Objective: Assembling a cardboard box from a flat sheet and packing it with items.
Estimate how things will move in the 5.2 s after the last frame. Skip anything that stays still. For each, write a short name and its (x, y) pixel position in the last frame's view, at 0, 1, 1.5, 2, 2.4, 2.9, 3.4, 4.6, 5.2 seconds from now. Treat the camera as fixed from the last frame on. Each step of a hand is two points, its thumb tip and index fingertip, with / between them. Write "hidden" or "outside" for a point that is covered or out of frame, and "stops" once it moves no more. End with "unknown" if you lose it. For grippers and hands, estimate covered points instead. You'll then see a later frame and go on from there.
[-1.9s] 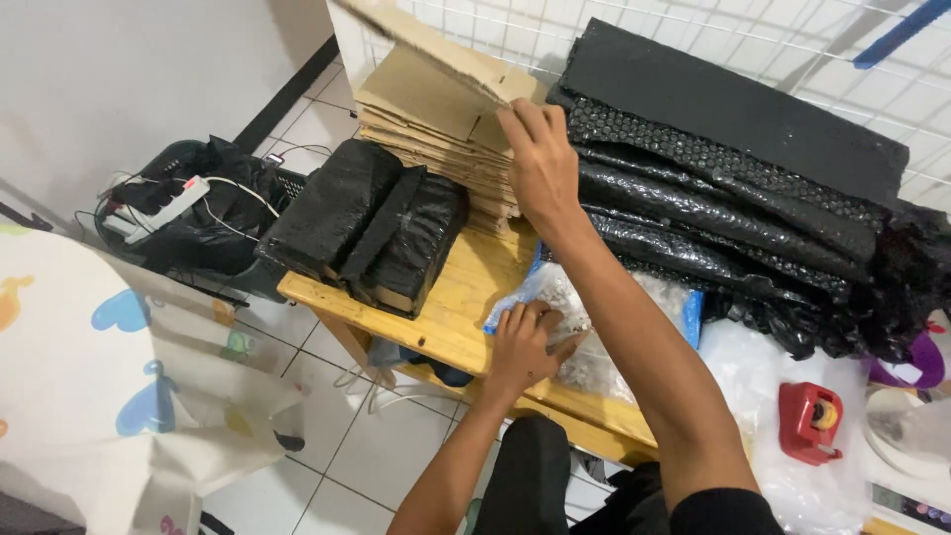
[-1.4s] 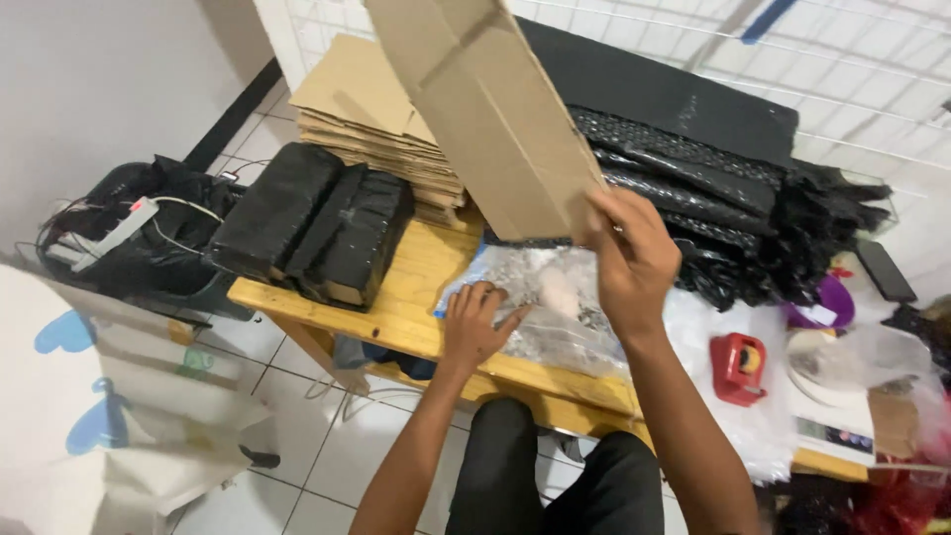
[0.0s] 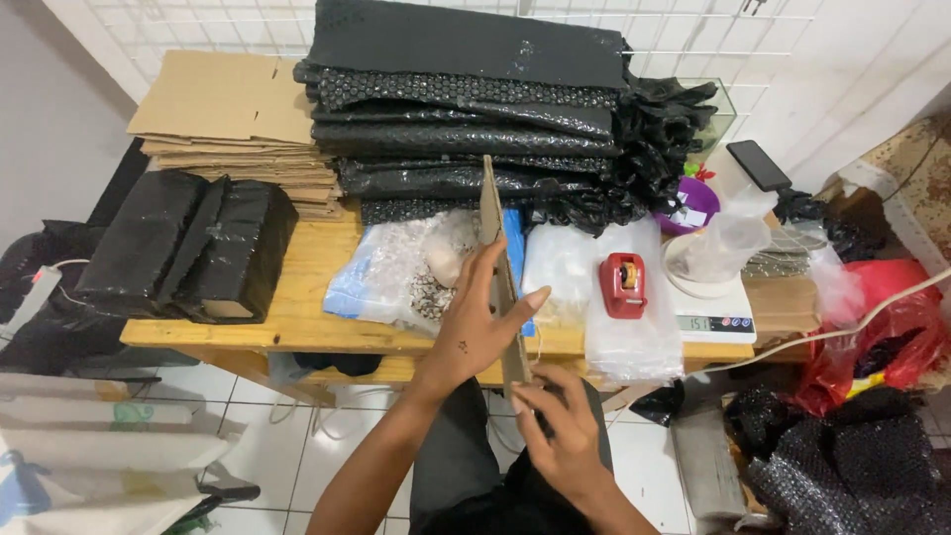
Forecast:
brown cardboard box: (502, 282) (497, 295) (516, 286) (530, 288) (530, 287) (530, 275) (536, 277) (537, 292) (543, 299)
left hand: (541, 296)/(508, 238) (459, 290)/(482, 274) (458, 276)/(446, 235) (476, 266)/(473, 213) (481, 271)/(472, 215) (503, 261)/(483, 191) (521, 253)/(505, 241) (529, 201)/(531, 210) (562, 224)/(571, 186)
right hand: (521, 400)/(519, 386) (525, 318)/(528, 267) (600, 330)/(598, 279) (598, 361)/(580, 336) (598, 361)/(583, 345) (574, 324)/(571, 304) (588, 323)/(576, 307) (579, 350)/(557, 296) (560, 339)/(556, 290)

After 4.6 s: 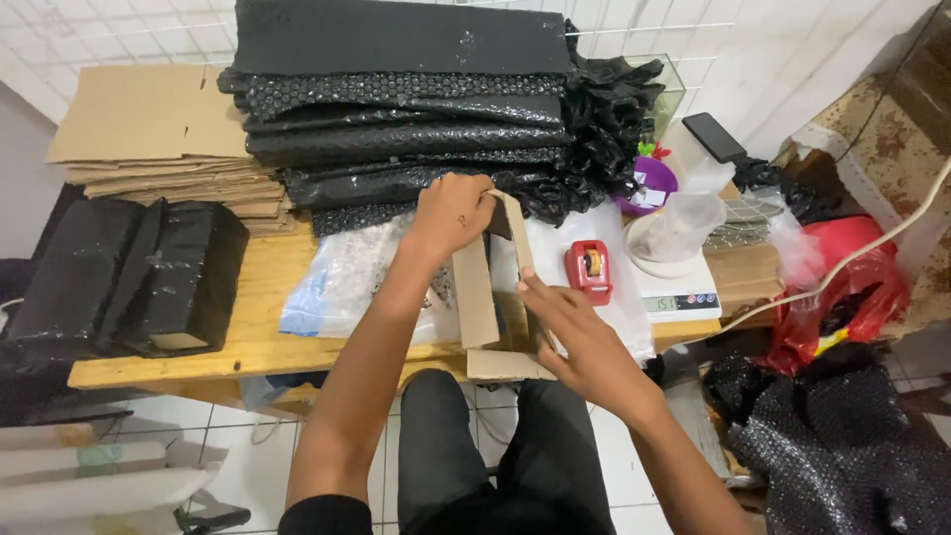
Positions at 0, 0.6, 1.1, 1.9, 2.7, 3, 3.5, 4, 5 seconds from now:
left hand: (483, 196)/(487, 205) (516, 219)/(522, 178) (489, 219)/(510, 212) (482, 291)/(502, 276) (484, 354)/(496, 337) (469, 407)/(505, 373) (503, 394)/(513, 368) (515, 391)/(507, 374) (484, 322)/(448, 277)
right hand: (542, 346)/(515, 294) (523, 338)/(515, 287) (506, 358)/(499, 307) (507, 349)/(511, 309) (516, 344)/(509, 314) (545, 340)/(511, 319) (505, 351)/(515, 295) (537, 321)/(514, 282) (491, 291)/(524, 239)

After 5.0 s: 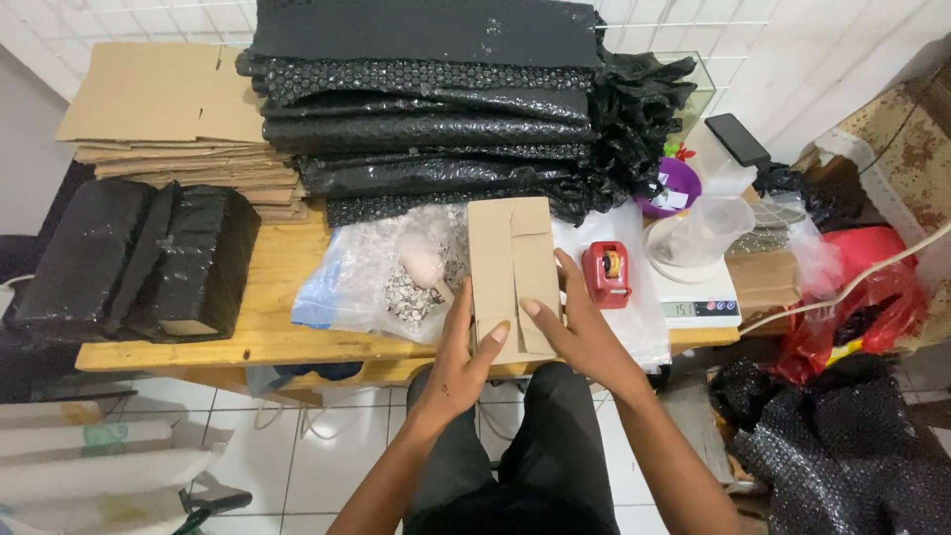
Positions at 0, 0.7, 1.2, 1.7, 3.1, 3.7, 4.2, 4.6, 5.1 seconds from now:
brown cardboard box: (513, 279) (529, 256) (527, 314) (505, 289) (501, 292) (505, 293) (507, 291) (506, 288) (511, 278)
left hand: (504, 324)/(465, 274) (504, 350)/(479, 305) (475, 335)/(468, 290) (435, 291)/(418, 274) (510, 386)/(509, 344) (514, 369)/(495, 360) (515, 367)/(496, 357) (530, 384)/(512, 320) (528, 375)/(520, 337)
right hand: (515, 293)/(548, 240) (559, 330)/(593, 272) (604, 298)/(568, 275) (575, 287)/(584, 261) (532, 260)/(517, 212) (530, 242)/(527, 228) (534, 256)/(525, 219) (525, 239)/(534, 204) (627, 108)/(628, 93)

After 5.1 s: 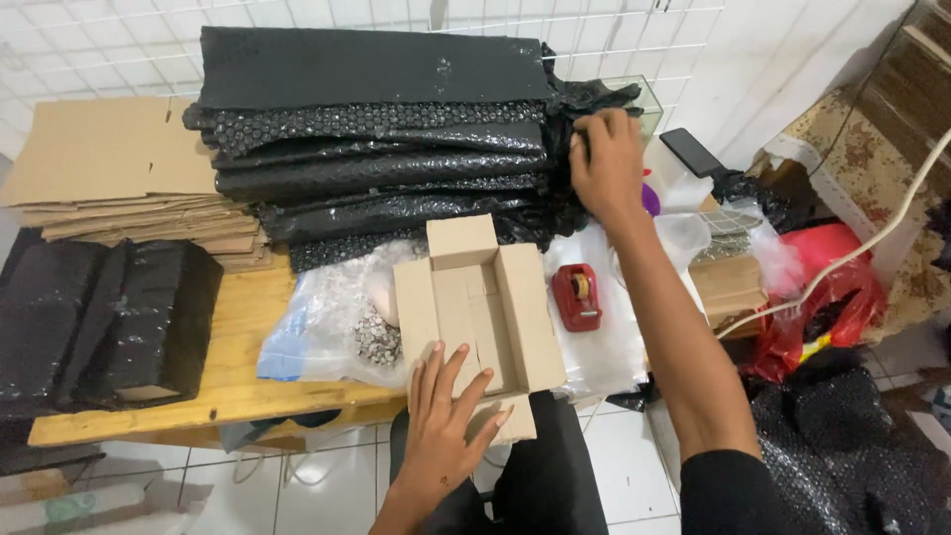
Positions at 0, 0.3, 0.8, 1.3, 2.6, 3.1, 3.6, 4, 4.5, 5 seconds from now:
brown cardboard box: (475, 320) (472, 311) (467, 316) (451, 354) stops
black plastic bag: (594, 104) (585, 101) (579, 61) (599, 170) (491, 363) (501, 373) (500, 390) (528, 393) (531, 382) (510, 399)
left hand: (503, 413)/(493, 374) (485, 401)/(484, 382) (481, 405)/(484, 387) (467, 393)/(469, 370) (418, 354)/(412, 339) (390, 338)/(391, 323) (434, 373)/(423, 335) (438, 360)/(442, 359) (448, 383)/(442, 369) (414, 405)/(407, 400)
right hand: (578, 138)/(578, 124) (552, 119)/(569, 124) (609, 62)/(611, 40) (672, 163)/(651, 135) (566, 340)/(565, 273) (589, 360)/(571, 320) (562, 323)/(547, 296) (584, 309)/(578, 282) (609, 304)/(605, 278) (611, 323)/(602, 298)

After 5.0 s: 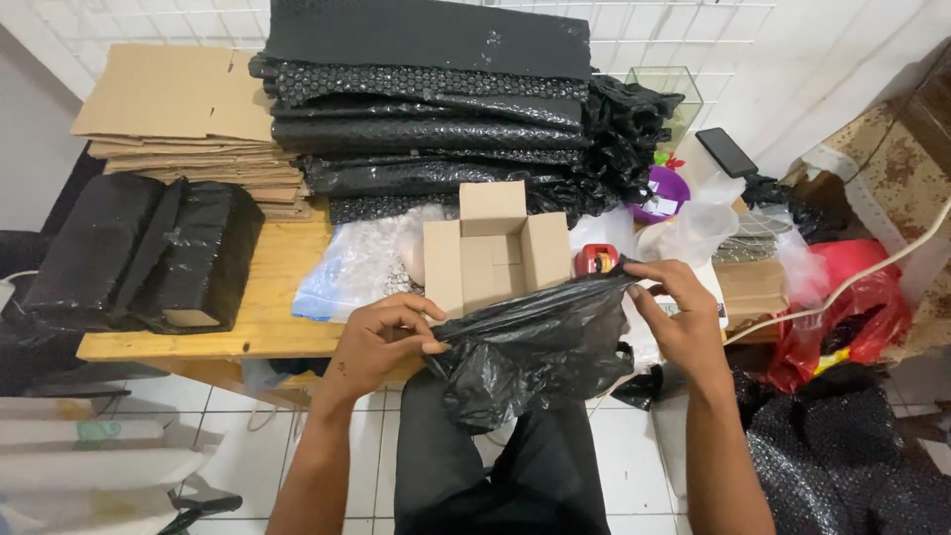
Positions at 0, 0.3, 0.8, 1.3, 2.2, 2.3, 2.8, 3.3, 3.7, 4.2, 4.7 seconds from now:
black plastic bag: (532, 345) (535, 344) (540, 360) (517, 368) (523, 326) (529, 319) (519, 300) (518, 294) (515, 291) (513, 278) (519, 277)
left hand: (441, 342)/(435, 338) (442, 336)/(447, 321) (438, 322)/(432, 335) (394, 312)/(392, 332) (422, 281)/(422, 274) (420, 276)/(422, 269) (432, 233)/(424, 220) (468, 371)/(424, 309) (421, 332)/(429, 299) (407, 325)/(420, 286) (430, 311)/(429, 303)
right hand: (634, 289)/(628, 264) (635, 286)/(629, 275) (661, 293)/(651, 299) (646, 294)/(633, 307) (665, 258)/(666, 253) (662, 259)/(668, 243) (592, 342)/(586, 321) (601, 299)/(598, 289) (598, 323)/(595, 289) (618, 301)/(620, 274) (620, 293)/(616, 269)

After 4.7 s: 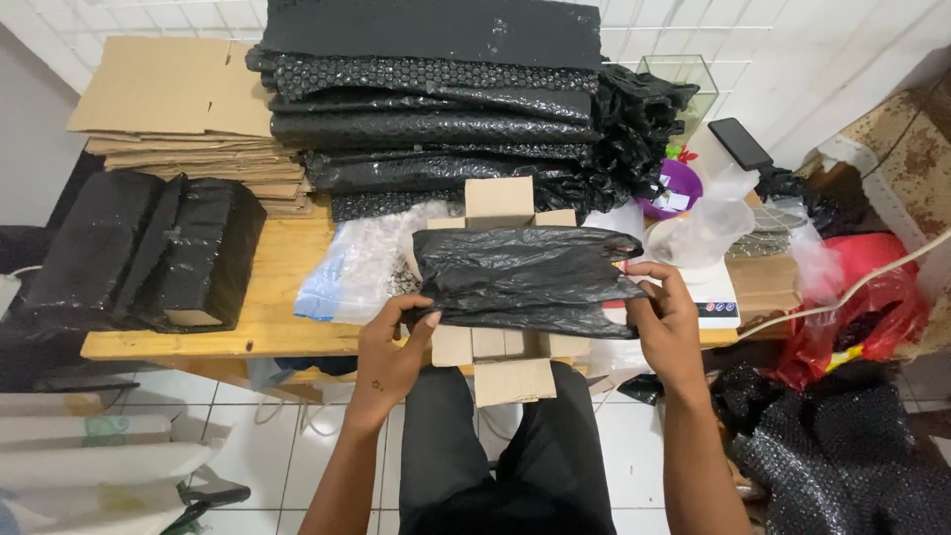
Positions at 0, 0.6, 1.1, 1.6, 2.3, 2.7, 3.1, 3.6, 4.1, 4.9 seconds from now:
black plastic bag: (526, 279) (534, 283) (521, 273) (519, 272) (546, 283) (552, 295) (535, 287) (533, 285) (538, 297) (532, 289)
left hand: (434, 314)/(433, 305) (435, 323)/(437, 314) (393, 310)/(410, 284) (395, 314)/(404, 279) (457, 319)/(491, 291) (461, 348)/(504, 307) (464, 342)/(490, 308) (502, 383)/(504, 335) (479, 284)/(471, 284) (469, 289)/(460, 311)
right hand: (631, 296)/(627, 271) (635, 281)/(629, 284) (624, 296)/(627, 309) (629, 304)/(627, 293) (555, 214)/(549, 176) (486, 223)/(489, 222) (487, 194)/(498, 192) (493, 201)/(497, 185) (472, 219)/(473, 204) (484, 221)/(485, 222)

